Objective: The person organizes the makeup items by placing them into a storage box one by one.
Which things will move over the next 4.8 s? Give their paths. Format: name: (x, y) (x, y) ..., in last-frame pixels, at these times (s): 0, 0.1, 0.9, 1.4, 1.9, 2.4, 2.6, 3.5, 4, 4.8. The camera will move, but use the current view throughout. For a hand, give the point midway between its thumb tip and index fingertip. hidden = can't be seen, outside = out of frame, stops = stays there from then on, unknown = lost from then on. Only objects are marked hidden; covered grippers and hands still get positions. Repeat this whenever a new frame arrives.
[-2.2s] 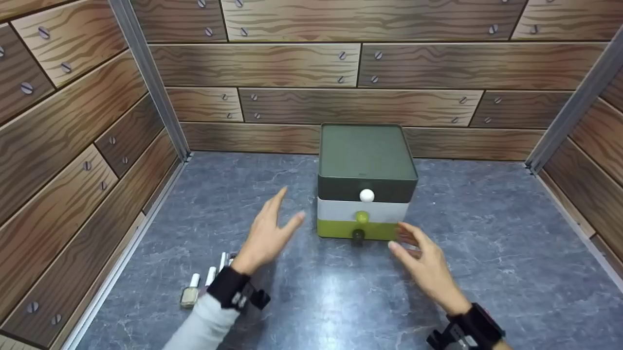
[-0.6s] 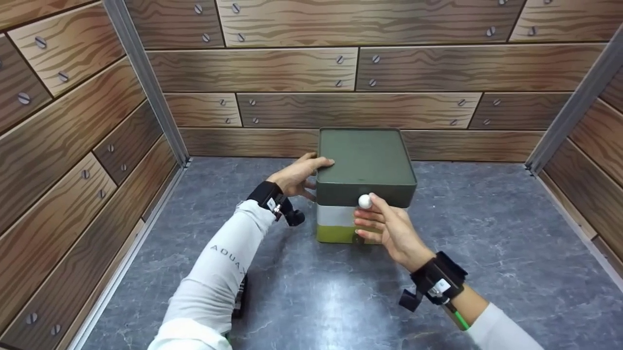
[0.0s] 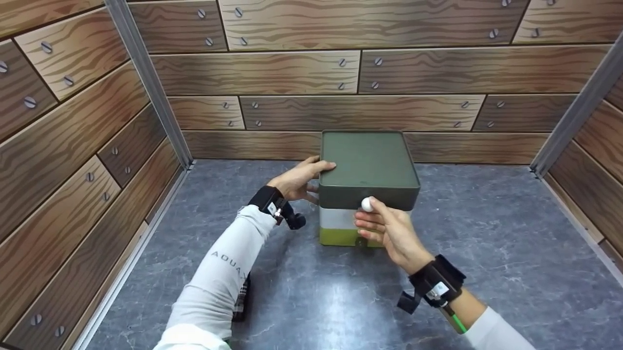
dark green drawer with white knob: (368, 198) (368, 199) (371, 210) (372, 216) (373, 223) (373, 229) (373, 232) stops
left hand: (337, 166) (337, 166) (338, 166) (337, 165) (336, 166) (337, 165) (337, 166) (322, 181) (267, 220) (219, 271)
right hand: (375, 207) (374, 208) (378, 226) (379, 236) (380, 250) (380, 262) (380, 270) (378, 280) stops

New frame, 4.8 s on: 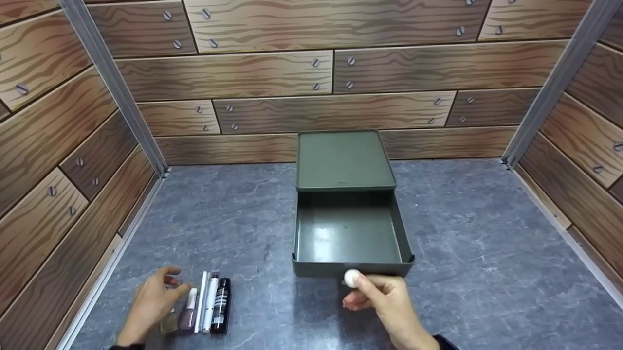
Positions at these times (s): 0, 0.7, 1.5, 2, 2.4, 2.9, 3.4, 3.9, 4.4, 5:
beige nail polish bottle: (169, 320) (168, 321) (182, 301) (198, 286) (219, 272) (248, 243) (280, 228) (315, 220) (352, 224) (364, 227)
left hand: (198, 281) (188, 308) (201, 286) (224, 272) (240, 257) (266, 228) (296, 215) (330, 208) (366, 215) (376, 218)

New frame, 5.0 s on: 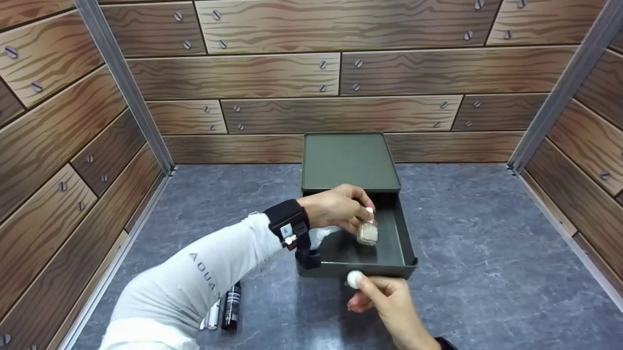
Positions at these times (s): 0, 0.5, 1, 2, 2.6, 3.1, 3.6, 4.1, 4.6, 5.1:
purple nail polish bottle: (194, 316) (194, 316) (194, 316) (194, 316) (194, 316) (194, 316) (193, 314) (190, 298) (198, 289) (188, 290)
thin white makeup pencil: (202, 323) (202, 323) (202, 323) (202, 323) (202, 323) (202, 323) (202, 323) (202, 323) (194, 306) (196, 305)
left hand: (381, 220) (383, 226) (378, 228) (290, 201) (220, 261) (214, 290) (211, 295) (208, 279) (217, 272) (212, 275)

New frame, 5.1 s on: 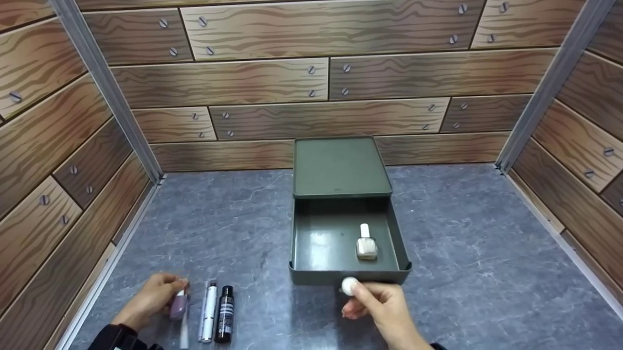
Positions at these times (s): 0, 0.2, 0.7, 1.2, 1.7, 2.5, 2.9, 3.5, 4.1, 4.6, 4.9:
purple nail polish bottle: (178, 303) (183, 306) (191, 304) (192, 297) (209, 272) (273, 232) (316, 233) (336, 247) (337, 251) stops
thin white makeup pencil: (185, 320) (192, 318) (200, 317) stops
left hand: (203, 286) (207, 286) (214, 282) (218, 274) (234, 249) (289, 212) (332, 212) (350, 224) (348, 232) (348, 218) (329, 169)

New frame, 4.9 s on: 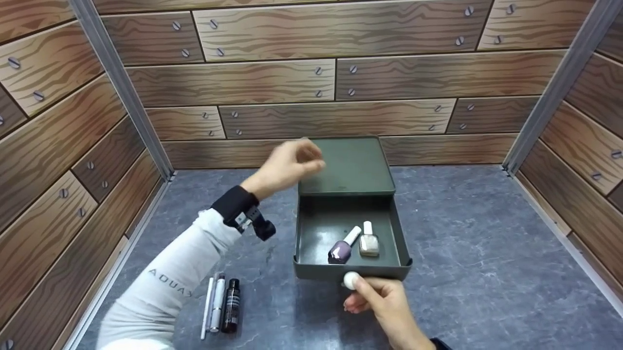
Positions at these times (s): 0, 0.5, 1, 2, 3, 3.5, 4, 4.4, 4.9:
dark green drawer with white knob: (349, 239) (349, 239) (353, 237) (349, 218) (346, 204) stops
left hand: (333, 168) (321, 168) (318, 172) (316, 172) stops
right hand: (358, 285) (359, 283) (361, 279) (356, 237) (353, 214) (362, 226) (352, 233) (350, 235) (353, 250)

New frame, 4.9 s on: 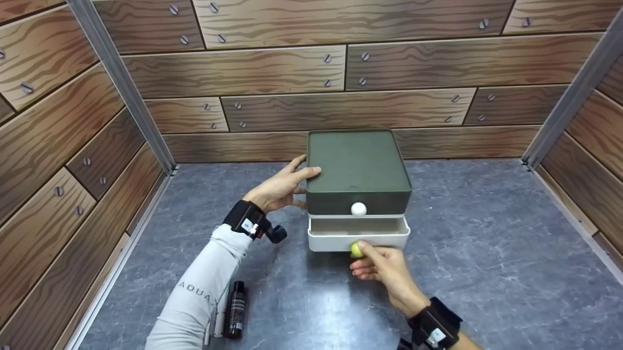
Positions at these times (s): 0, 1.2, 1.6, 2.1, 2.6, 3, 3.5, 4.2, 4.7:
white drawer with lime knob: (357, 234) (359, 246) (362, 252) (362, 256) (361, 260) stops
left hand: (322, 166) (322, 166) (323, 167) (323, 167) (324, 166) (314, 173) (263, 225) (222, 301) (221, 305)
right hand: (364, 252) (365, 276) (368, 287) (367, 297) (367, 307) stops

